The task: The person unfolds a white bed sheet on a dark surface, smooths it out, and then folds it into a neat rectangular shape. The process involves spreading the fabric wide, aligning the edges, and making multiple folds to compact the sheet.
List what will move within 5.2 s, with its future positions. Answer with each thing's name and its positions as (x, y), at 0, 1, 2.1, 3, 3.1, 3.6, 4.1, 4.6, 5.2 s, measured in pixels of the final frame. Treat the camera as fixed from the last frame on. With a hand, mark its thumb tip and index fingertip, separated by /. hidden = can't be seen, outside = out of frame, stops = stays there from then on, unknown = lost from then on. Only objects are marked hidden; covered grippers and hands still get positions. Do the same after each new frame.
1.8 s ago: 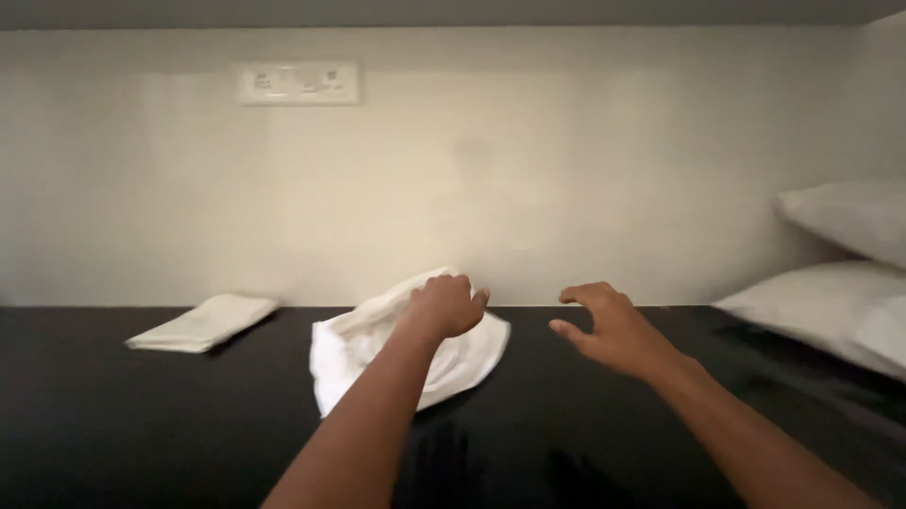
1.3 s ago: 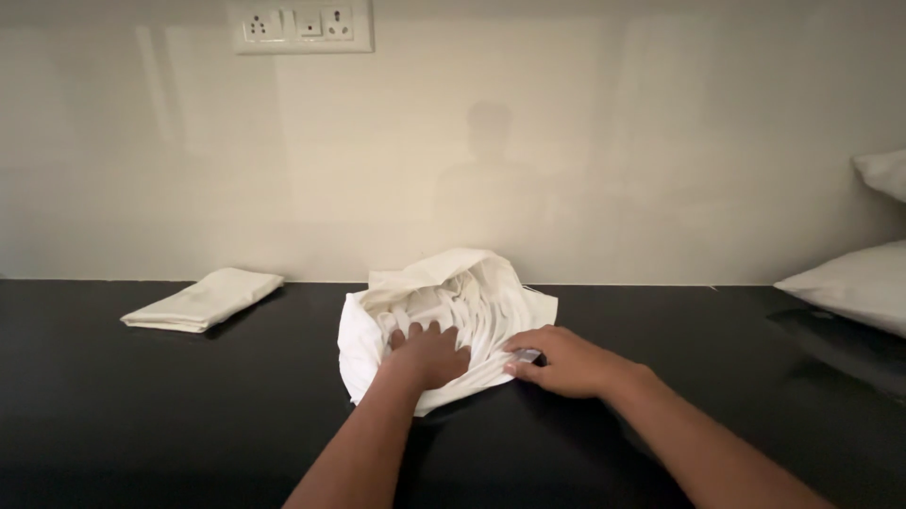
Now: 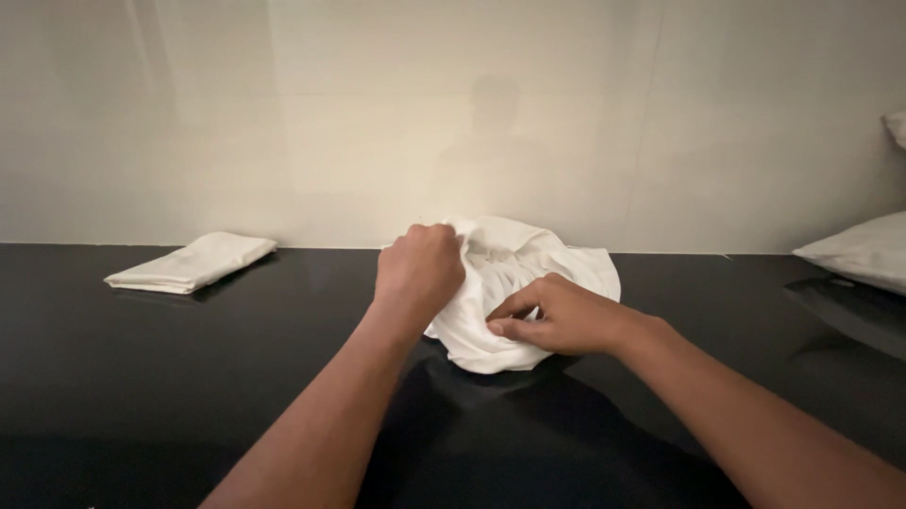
large white bed linen: (498, 283) (527, 273) (544, 270) (512, 289) (510, 289) (521, 292) (508, 287) (499, 271) (492, 266)
left hand: (456, 250)/(443, 257) (519, 266)/(484, 238) (426, 243)/(430, 218) (487, 274)/(482, 264) (491, 263)/(489, 259) (494, 276)/(491, 253) (457, 223)/(447, 229) (402, 208)/(394, 213) (354, 206)/(345, 220)
right hand: (493, 330)/(492, 326) (572, 221)/(557, 234) (679, 211)/(666, 239) (497, 303)/(504, 277) (496, 303)/(510, 281) (541, 263)/(529, 260) (520, 260)/(528, 245) (575, 249)/(575, 244) (581, 260)/(627, 265)

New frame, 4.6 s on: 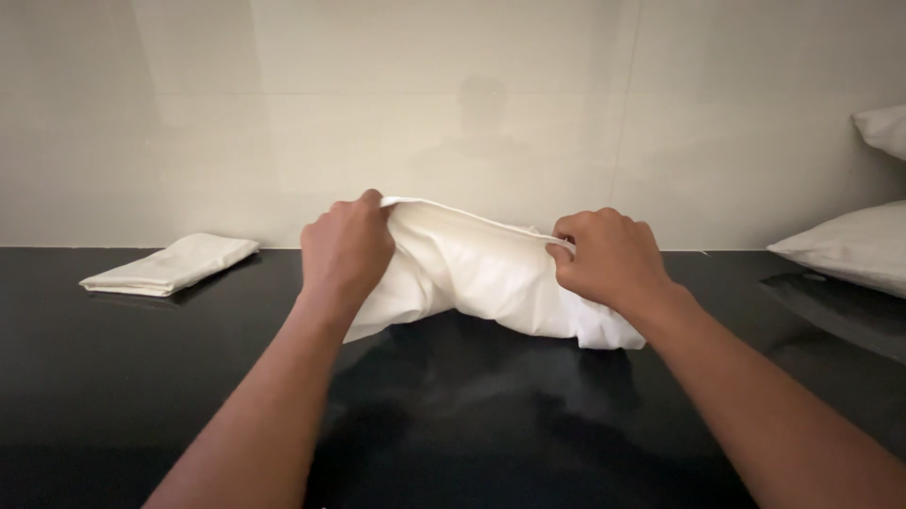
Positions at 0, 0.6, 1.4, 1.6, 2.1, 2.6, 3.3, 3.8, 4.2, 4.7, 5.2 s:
large white bed linen: (481, 273) (474, 268) (466, 273) (466, 275) (468, 264) (486, 274) (507, 300) (527, 275) (507, 295) (532, 261) (501, 287)
left hand: (385, 211)/(376, 217) (336, 209)/(327, 223) (299, 225)/(294, 236) (297, 224)/(294, 240) (308, 219)/(302, 239) (329, 223)/(321, 243) (393, 308)/(379, 263) (398, 241)/(371, 222) (456, 263)/(422, 291) (396, 333)/(402, 283) (371, 276)/(356, 255)
right hand: (558, 250)/(558, 245) (564, 261)/(609, 266) (629, 257)/(620, 256) (631, 276)/(607, 271) (637, 246)/(644, 239) (670, 232)/(680, 223) (613, 253)/(597, 275) (706, 216)/(670, 227) (633, 239)/(621, 263) (699, 191)/(658, 205) (585, 317)/(591, 285)

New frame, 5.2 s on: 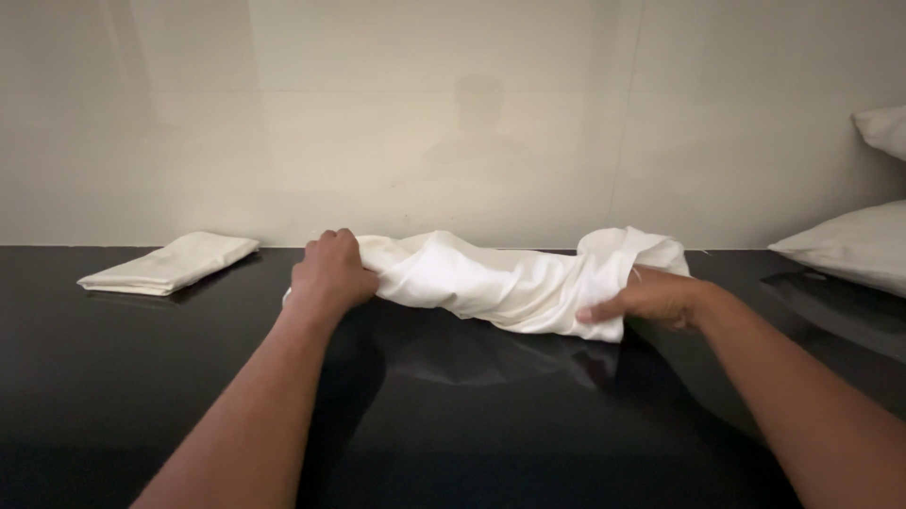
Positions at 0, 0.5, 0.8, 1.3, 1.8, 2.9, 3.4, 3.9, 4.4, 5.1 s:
large white bed linen: (495, 286) (501, 299) (515, 289) (529, 281) (520, 298) (546, 297) (533, 292) (523, 288) (527, 303) (477, 290)
left hand: (365, 275)/(350, 255) (364, 256)/(368, 238) (538, 346)/(505, 342) (475, 329)/(499, 264) (457, 277)/(475, 274) (558, 291)/(533, 271) (542, 229)/(519, 230) (637, 312)/(606, 318) (593, 419)/(580, 351) (528, 313)/(497, 335)
right hand: (579, 315)/(584, 283) (625, 233)/(608, 250) (605, 254)/(594, 273) (617, 265)/(603, 276) (622, 262)/(615, 276) (604, 277)/(591, 287) (602, 313)/(587, 304) (616, 318)/(616, 299) (595, 333)/(604, 316) (625, 317)/(628, 314)

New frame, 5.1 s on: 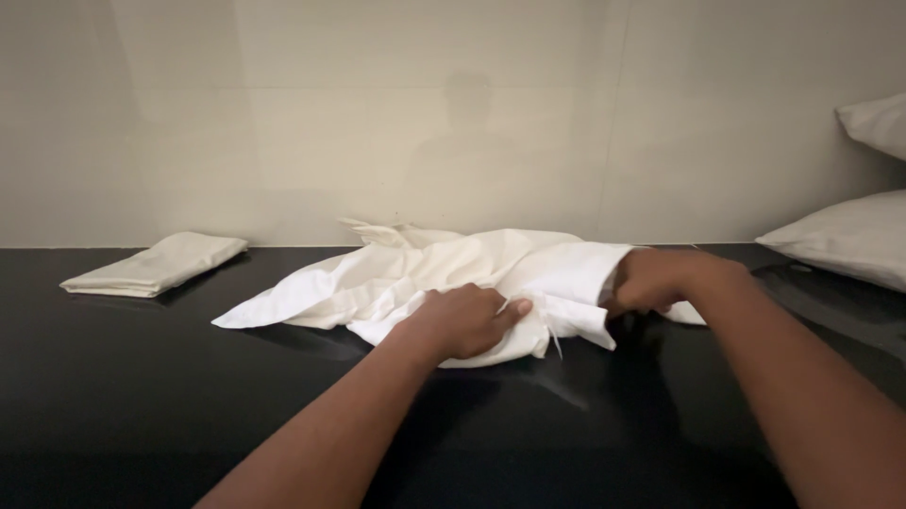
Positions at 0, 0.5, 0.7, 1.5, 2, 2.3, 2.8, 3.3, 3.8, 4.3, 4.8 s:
large white bed linen: (474, 280) (462, 292) (477, 298) (443, 299) (454, 302) (475, 307) (507, 276) (516, 252) (519, 243) (514, 283) (514, 317)
left hand: (526, 303)/(494, 325) (605, 298)/(571, 312) (573, 363)/(545, 360) (537, 274)/(562, 264) (538, 264)/(519, 249) (507, 269)/(493, 255) (480, 279)/(454, 253) (435, 229)/(426, 221) (349, 213)/(366, 199) (358, 249)/(391, 248) (390, 286)/(389, 273)
right hand: (623, 307)/(626, 304) (660, 259)/(674, 271) (663, 235)/(677, 258) (557, 225)/(577, 269) (559, 250)/(546, 254) (603, 222)/(594, 216) (642, 181)/(664, 204) (668, 168)/(691, 200) (714, 160)/(728, 195) (722, 148)/(740, 196) (641, 246)/(672, 258)

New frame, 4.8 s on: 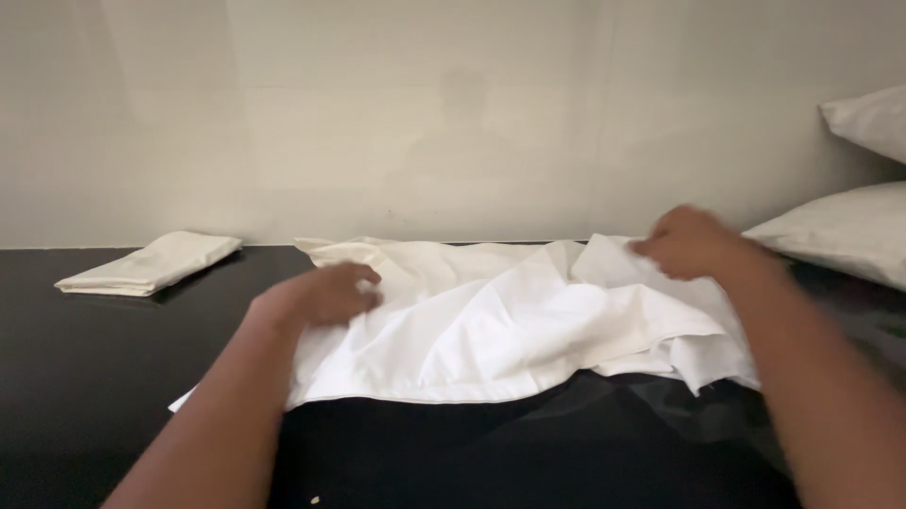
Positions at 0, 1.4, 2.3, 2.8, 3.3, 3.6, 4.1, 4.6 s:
large white bed linen: (503, 321) (508, 321) (496, 323) (485, 320) (491, 306) (482, 305) (483, 297) (489, 309)
left hand: (376, 293)/(376, 279) (328, 302)/(323, 296) (339, 286)/(345, 304) (304, 281)/(292, 284) (282, 276)/(286, 291) (264, 276)/(277, 288) (228, 271)/(237, 280) (263, 279)/(252, 293)
right hand: (628, 248)/(659, 258) (630, 325)/(631, 291) (620, 311)/(628, 288) (616, 318)/(632, 283) (613, 307)/(625, 276) (607, 307)/(620, 275) (604, 306)/(616, 277) (656, 324)/(647, 281)

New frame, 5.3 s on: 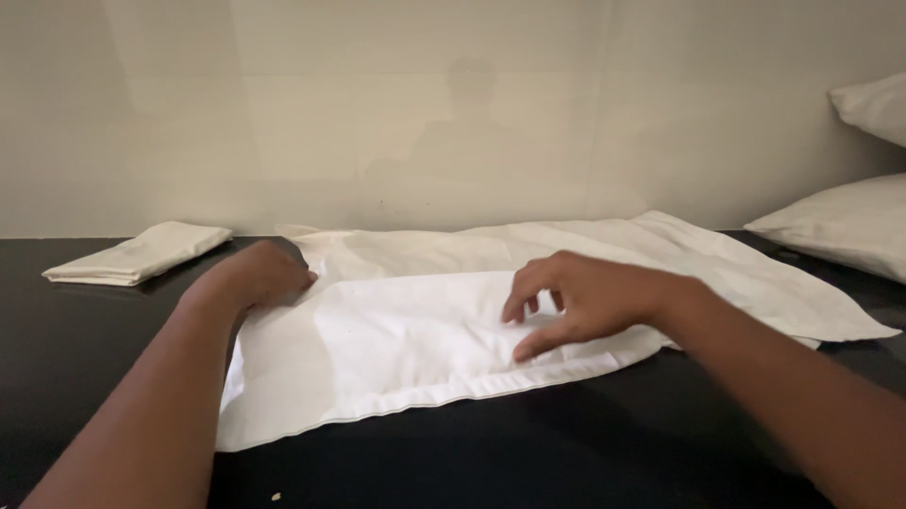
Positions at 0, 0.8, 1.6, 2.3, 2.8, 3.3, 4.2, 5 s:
large white bed linen: (495, 311) (512, 338) (527, 334) (537, 353) (540, 353) (547, 355) (544, 358) (529, 374)
left hand: (310, 280)/(288, 292) (319, 267)/(310, 292) (276, 283)/(306, 265) (314, 281)/(333, 257) (309, 286)/(317, 275) (358, 295)/(339, 276) (335, 273)/(317, 269) (342, 307)/(319, 277)
right hand: (522, 361)/(512, 327) (512, 312)/(525, 330) (630, 288)/(689, 286) (690, 276)/(710, 250) (690, 266)/(726, 242) (683, 252)/(731, 223) (733, 252)/(775, 198) (656, 303)/(689, 281)

